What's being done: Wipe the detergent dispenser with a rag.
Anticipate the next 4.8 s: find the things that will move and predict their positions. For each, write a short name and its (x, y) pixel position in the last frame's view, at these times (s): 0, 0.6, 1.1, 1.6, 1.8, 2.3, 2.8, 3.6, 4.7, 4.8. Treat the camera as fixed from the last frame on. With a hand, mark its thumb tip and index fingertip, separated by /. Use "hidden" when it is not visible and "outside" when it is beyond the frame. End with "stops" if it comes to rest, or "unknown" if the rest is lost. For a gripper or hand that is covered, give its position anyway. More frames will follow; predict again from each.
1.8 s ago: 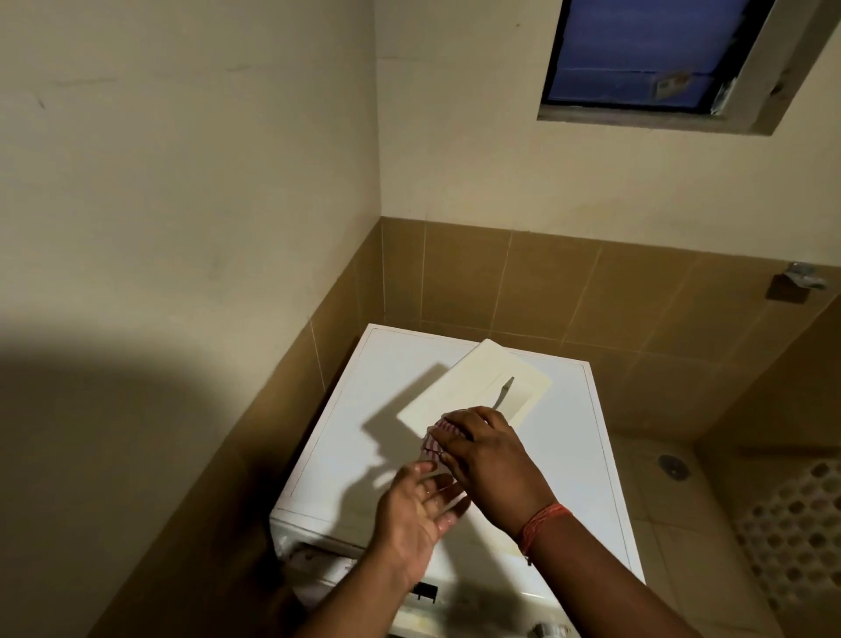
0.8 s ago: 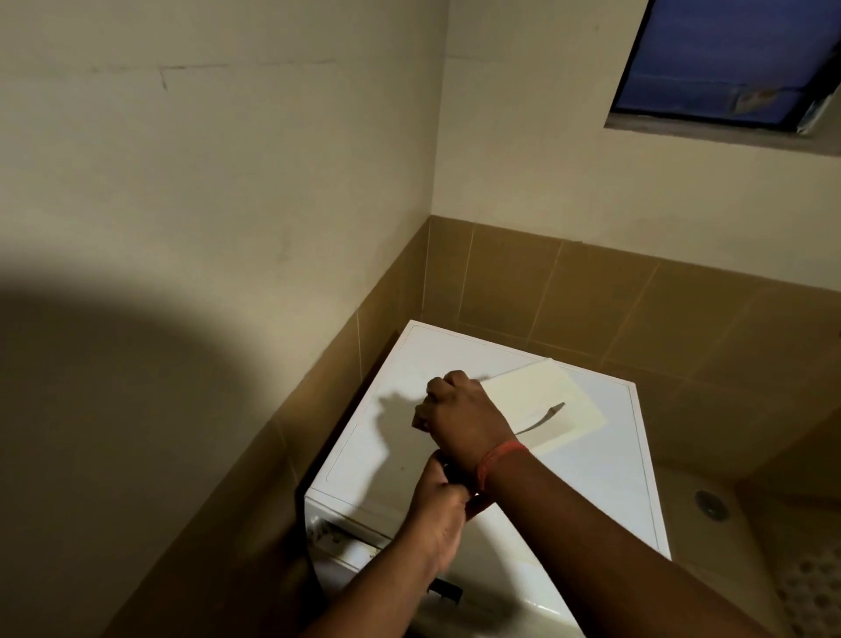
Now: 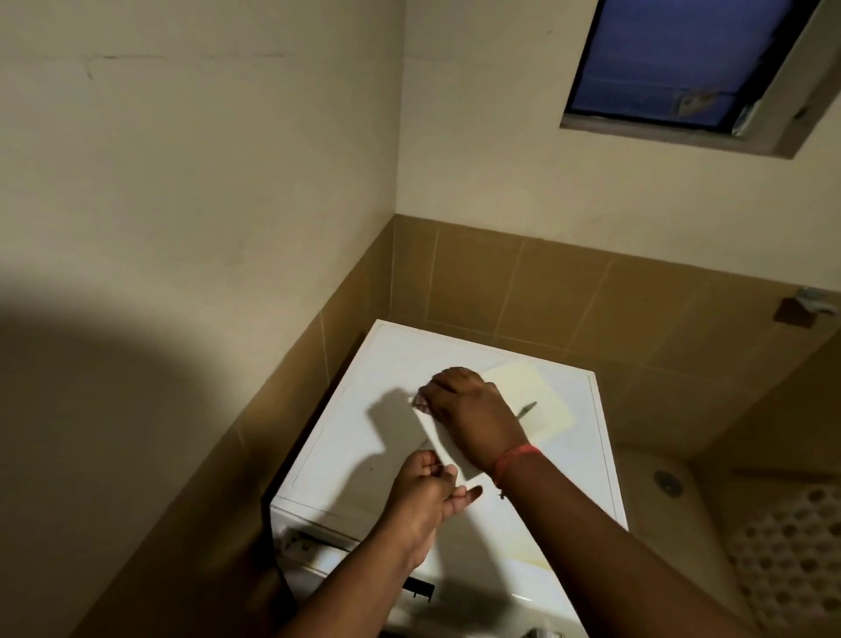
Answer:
white detergent dispenser drawer: (497, 418) (498, 434) (493, 436) (487, 464) (490, 466) (493, 461) (515, 476) (505, 459) (508, 473) (511, 472)
red checkered rag: (423, 401) (461, 400) (505, 424) (530, 522) (517, 525) (543, 530) (594, 520) (511, 518) (463, 516) (466, 517)
left hand: (454, 475)/(454, 463) (436, 465)/(444, 455) (434, 474)/(445, 456) (439, 509)/(447, 489) (453, 529)/(459, 508) (525, 575)/(525, 548) (497, 493)/(499, 473) (504, 475)/(511, 469) (447, 470)/(482, 448) (453, 473)/(486, 455)
right hand: (429, 405)/(424, 397) (470, 407)/(462, 390) (518, 437)/(507, 421) (558, 504)/(549, 494) (542, 505)/(532, 494) (556, 504)/(549, 489) (626, 487)/(624, 471) (545, 495)/(534, 480) (493, 534)/(474, 498) (504, 530)/(482, 498)

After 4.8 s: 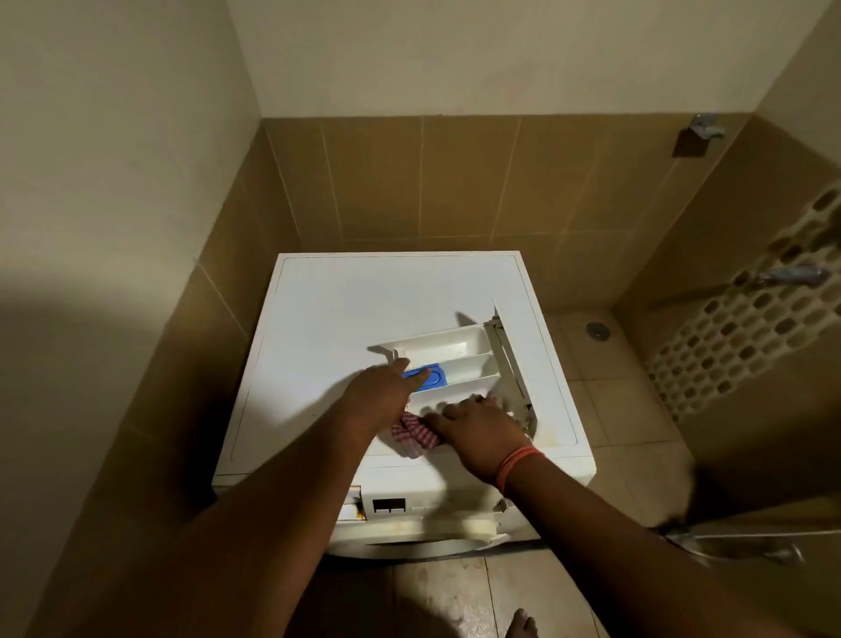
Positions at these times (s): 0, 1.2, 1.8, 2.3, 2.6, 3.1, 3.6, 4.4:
white detergent dispenser drawer: (453, 375) (470, 367) (468, 367) (469, 367) (469, 367) (465, 371) (476, 364) (476, 360)
red checkered rag: (418, 431) (447, 426) (492, 394) (483, 397) (500, 385) (477, 361) (439, 379) (455, 378)
left hand: (396, 394)/(426, 366) (414, 394)/(438, 364) (417, 392)/(439, 363) (418, 393)/(441, 364) (422, 391)/(443, 363) (425, 392)/(437, 364) (421, 393)/(427, 381) (420, 391)/(445, 369)
right hand: (457, 431)/(430, 408) (459, 431)/(449, 431) (483, 416)/(481, 418) (467, 429)/(465, 433) (468, 422)/(480, 423) (488, 371)/(494, 365) (439, 391)/(444, 377) (436, 395)/(455, 371)

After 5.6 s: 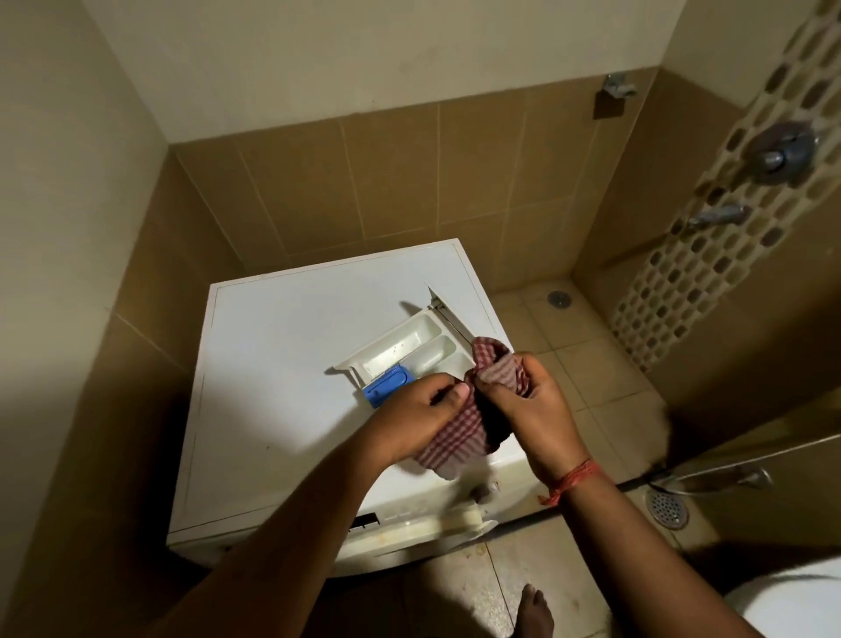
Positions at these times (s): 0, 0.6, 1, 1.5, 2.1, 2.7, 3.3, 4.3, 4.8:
white detergent dispenser drawer: (418, 358) (418, 358) (418, 358) (418, 358) (430, 373) (428, 375) (427, 373) (423, 369) (417, 368)
red checkered rag: (470, 414) (449, 407) (404, 416) (474, 427) (477, 407) (433, 437) (420, 447) (427, 445) (445, 331)
left hand: (466, 382)/(471, 391) (421, 403)/(436, 399) (369, 379)/(422, 379) (455, 400)/(453, 393) (400, 421)/(403, 351) stops
right hand: (479, 381)/(488, 373) (482, 343)/(468, 350) (426, 429)/(396, 416) (475, 423)/(469, 409) (465, 411)/(474, 391) (439, 446)/(438, 430) (431, 452)/(423, 432) (437, 446)/(425, 431) (440, 361)/(428, 344)

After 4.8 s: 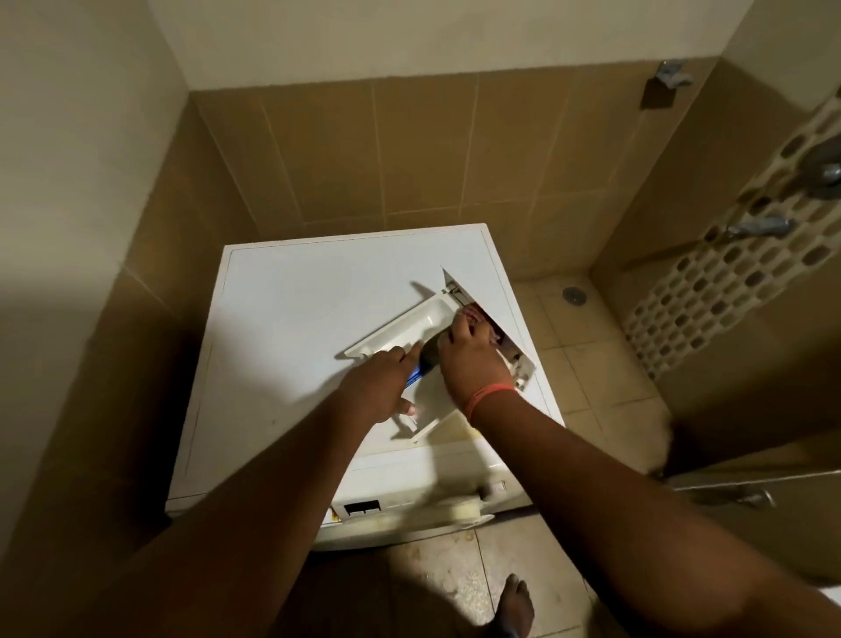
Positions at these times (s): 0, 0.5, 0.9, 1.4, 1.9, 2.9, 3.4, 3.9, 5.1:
red checkered rag: (470, 322) (424, 355) (427, 356) (417, 360) (442, 297) (455, 302) hidden hidden (393, 357)
left hand: (417, 409)/(418, 336) (417, 409)/(410, 355) (417, 408)/(411, 343) (418, 409)/(414, 352) (416, 406)/(417, 338) (415, 405)/(418, 342) (417, 402)/(423, 339) (420, 404)/(425, 347) (393, 415)/(398, 385)
right hand: (463, 353)/(451, 334) (443, 358)/(433, 347) (449, 343)/(441, 337) (429, 341)/(429, 310) (466, 304)/(451, 289) (459, 326)/(458, 300) (475, 323)/(476, 318) (464, 313)/(460, 318) (398, 366)/(393, 359)

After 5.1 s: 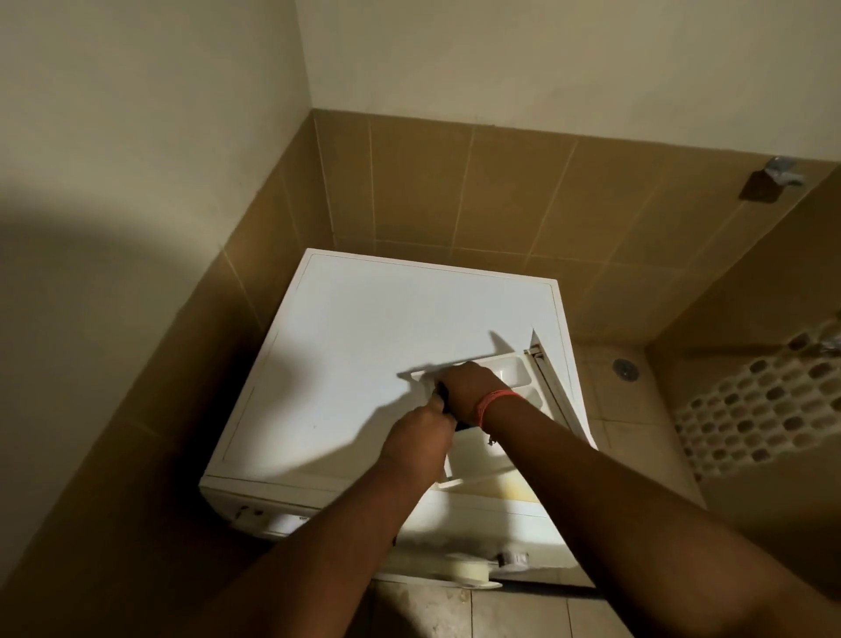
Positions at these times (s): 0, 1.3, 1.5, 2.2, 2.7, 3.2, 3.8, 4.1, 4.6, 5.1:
white detergent dispenser drawer: (493, 414) (496, 420) (497, 425) (499, 418) (506, 419) (508, 424) (514, 430) (510, 432) (499, 405) (487, 438)
red checkered rag: (444, 395) (448, 379) (497, 382) (430, 369) (500, 367) (503, 358) (582, 351) (603, 410) (600, 427) (599, 461)
left hand: (431, 453)/(443, 423) (439, 431)/(449, 418) (436, 431)/(449, 419) (463, 423)/(462, 398) (434, 435)/(448, 422) (442, 429)/(453, 419) (445, 435)/(460, 424) (455, 403)/(447, 409) (393, 342)/(426, 380) (411, 388)/(404, 417)
right hand: (448, 405)/(443, 396) (450, 369)/(455, 360) (496, 368)/(496, 354) (443, 376)/(432, 364) (512, 369)/(494, 370) (511, 361)/(504, 355) (602, 338)/(591, 323) (631, 398)/(597, 391) (622, 405)/(604, 388) (639, 428)/(609, 433)

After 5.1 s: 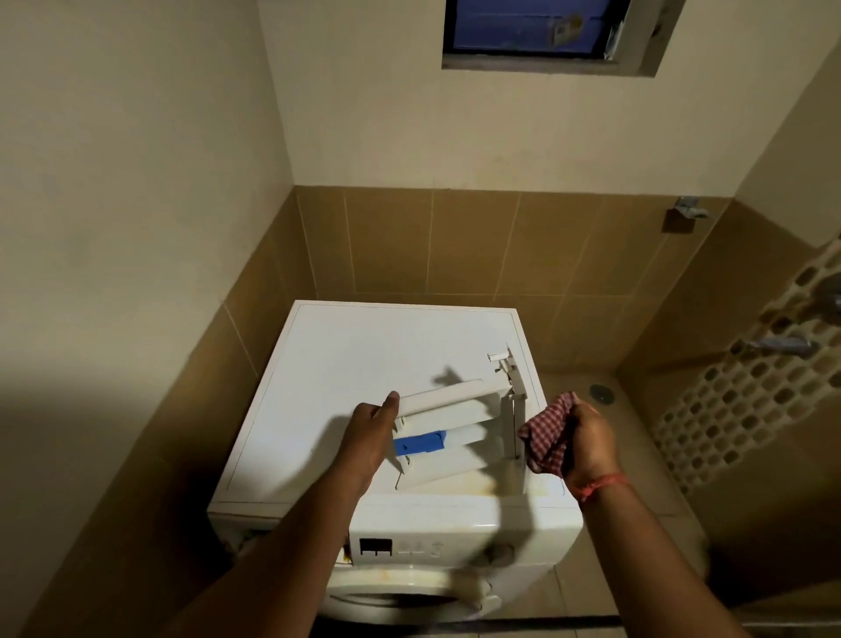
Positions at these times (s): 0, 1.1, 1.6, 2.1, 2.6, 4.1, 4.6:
white detergent dispenser drawer: (460, 431) (471, 417) (481, 419) (470, 431) (498, 425) (492, 430) (493, 431)
red checkered rag: (549, 434) (454, 417) (473, 452) (480, 398) (404, 445) (454, 411) (432, 405)
left hand: (392, 395)/(389, 423) (413, 400)/(418, 407) (427, 409)/(420, 394) (411, 409)/(417, 438) (408, 448)/(423, 446) (417, 424)/(427, 444) (418, 426)/(427, 443)
right hand: (575, 402)/(553, 410) (442, 421)/(450, 399) (486, 454)/(483, 431) (504, 426)/(488, 399) (412, 457)/(398, 433) (467, 420)/(451, 416) (440, 401)/(431, 405)

